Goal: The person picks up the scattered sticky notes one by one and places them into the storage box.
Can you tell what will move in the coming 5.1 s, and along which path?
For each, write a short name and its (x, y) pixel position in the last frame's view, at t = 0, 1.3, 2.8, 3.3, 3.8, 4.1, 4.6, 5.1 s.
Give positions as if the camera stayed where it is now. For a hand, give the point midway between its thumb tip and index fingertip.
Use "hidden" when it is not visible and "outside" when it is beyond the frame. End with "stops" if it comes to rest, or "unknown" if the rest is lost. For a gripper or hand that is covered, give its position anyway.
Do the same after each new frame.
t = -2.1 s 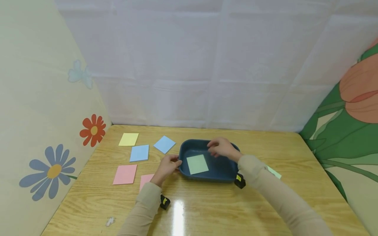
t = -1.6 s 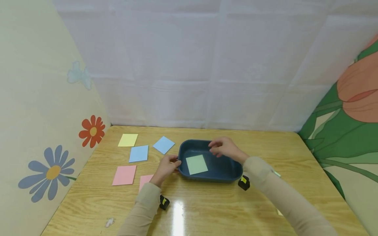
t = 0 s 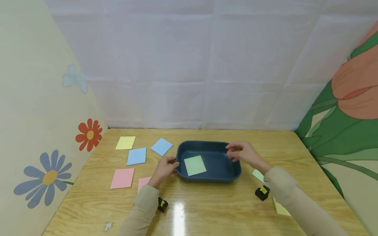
right hand: (229, 152) (264, 156) (274, 168) (273, 170) (272, 173) stops

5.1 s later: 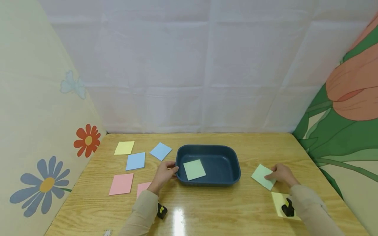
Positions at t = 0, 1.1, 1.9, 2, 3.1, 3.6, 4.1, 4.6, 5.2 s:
light green sticky note pad: (264, 177) (266, 175) (268, 171) (268, 171) (269, 164) (266, 161) (262, 159) (257, 158) (248, 157)
right hand: (273, 177) (276, 171) (279, 168) (279, 167) (280, 159) (279, 155) (274, 153) (269, 153) (260, 152)

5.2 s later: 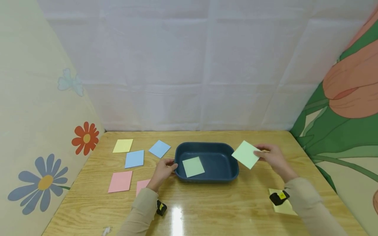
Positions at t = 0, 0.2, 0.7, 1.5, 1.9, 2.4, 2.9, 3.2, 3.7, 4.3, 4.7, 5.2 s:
light green sticky note pad: (246, 155) (243, 154) (237, 155) (229, 155) (225, 154) (222, 156) (220, 158) (218, 160) (216, 162) (215, 163) stops
right hand: (258, 150) (255, 149) (248, 150) (238, 149) (234, 149) (229, 150) (226, 152) (225, 153) (224, 155) (225, 157) (226, 155) (228, 154)

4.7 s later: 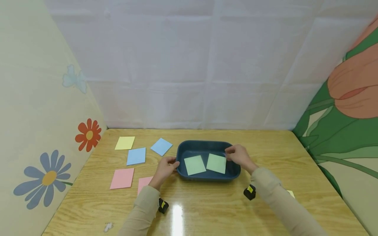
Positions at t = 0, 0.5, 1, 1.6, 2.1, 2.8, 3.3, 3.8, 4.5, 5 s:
right hand: (228, 154) (229, 153) (234, 153) (243, 153) (250, 157) (260, 160) (265, 164) (268, 169) (275, 178) (280, 182)

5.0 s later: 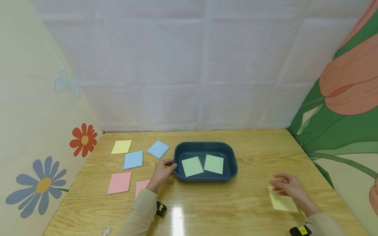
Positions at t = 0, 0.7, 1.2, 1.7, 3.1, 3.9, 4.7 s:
right hand: (277, 180) (285, 186) (290, 190) (290, 193) (288, 197) (287, 198) (292, 193)

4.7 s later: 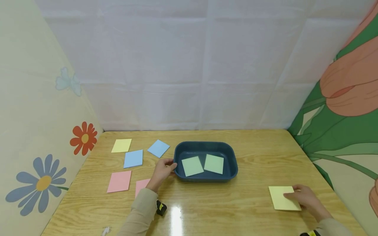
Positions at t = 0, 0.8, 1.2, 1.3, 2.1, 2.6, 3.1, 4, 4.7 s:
yellow sticky note pad: (285, 198) (282, 196) (282, 195) (282, 194) (282, 190) (280, 187) (279, 184) (274, 178) (268, 173)
right hand: (292, 194) (293, 191) (293, 189) (293, 189) (294, 185) (293, 181) (292, 179) (286, 173) (281, 168)

